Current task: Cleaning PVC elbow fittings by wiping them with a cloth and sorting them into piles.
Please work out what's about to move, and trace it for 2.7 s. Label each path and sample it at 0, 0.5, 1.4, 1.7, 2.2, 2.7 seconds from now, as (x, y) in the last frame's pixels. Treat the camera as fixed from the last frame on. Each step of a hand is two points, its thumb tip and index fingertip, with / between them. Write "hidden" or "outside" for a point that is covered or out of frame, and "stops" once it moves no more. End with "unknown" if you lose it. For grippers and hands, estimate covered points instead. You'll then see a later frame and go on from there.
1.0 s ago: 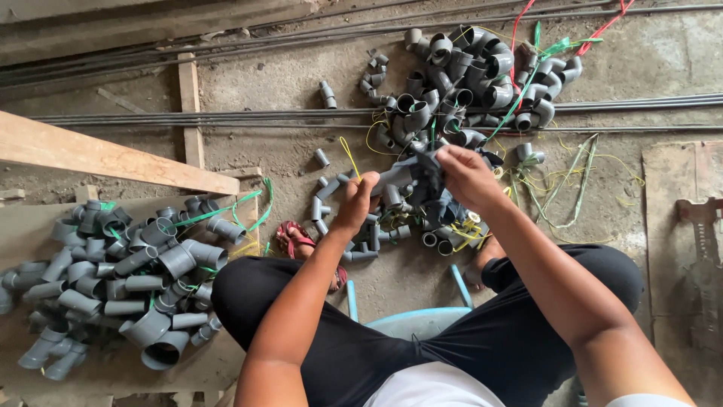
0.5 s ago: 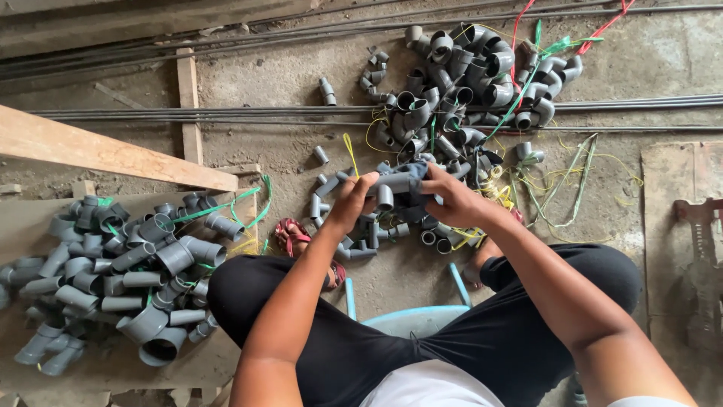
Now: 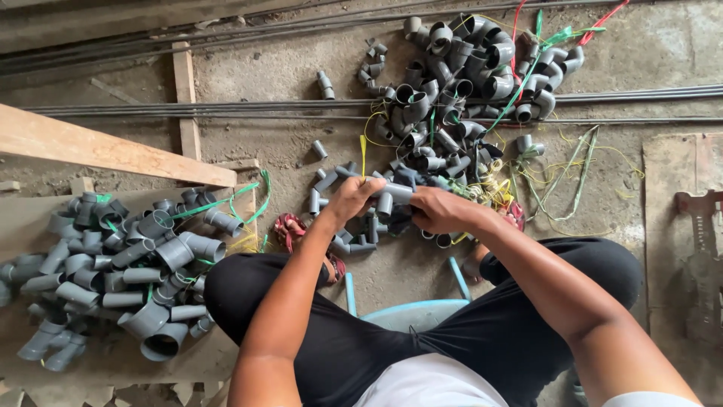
gray PVC tee fitting: (391, 193) (396, 179) (396, 181) (397, 181) (395, 179) (400, 174)
dark gray cloth: (404, 215) (423, 221) (420, 206) (419, 234) (432, 167) (409, 207)
yellow string loop: (364, 155) (378, 144) (373, 146) (376, 145) (362, 138) (369, 142)
left hand: (384, 181)/(374, 200) (392, 190)/(392, 165) (385, 179)/(386, 184) (390, 190)/(393, 163) (387, 180)/(386, 165) (380, 172)/(375, 188)
right hand: (416, 220)/(412, 212) (427, 200)/(395, 190) (407, 205)/(407, 199) (412, 190)/(411, 202) (402, 203)/(407, 203) (406, 191)/(403, 195)

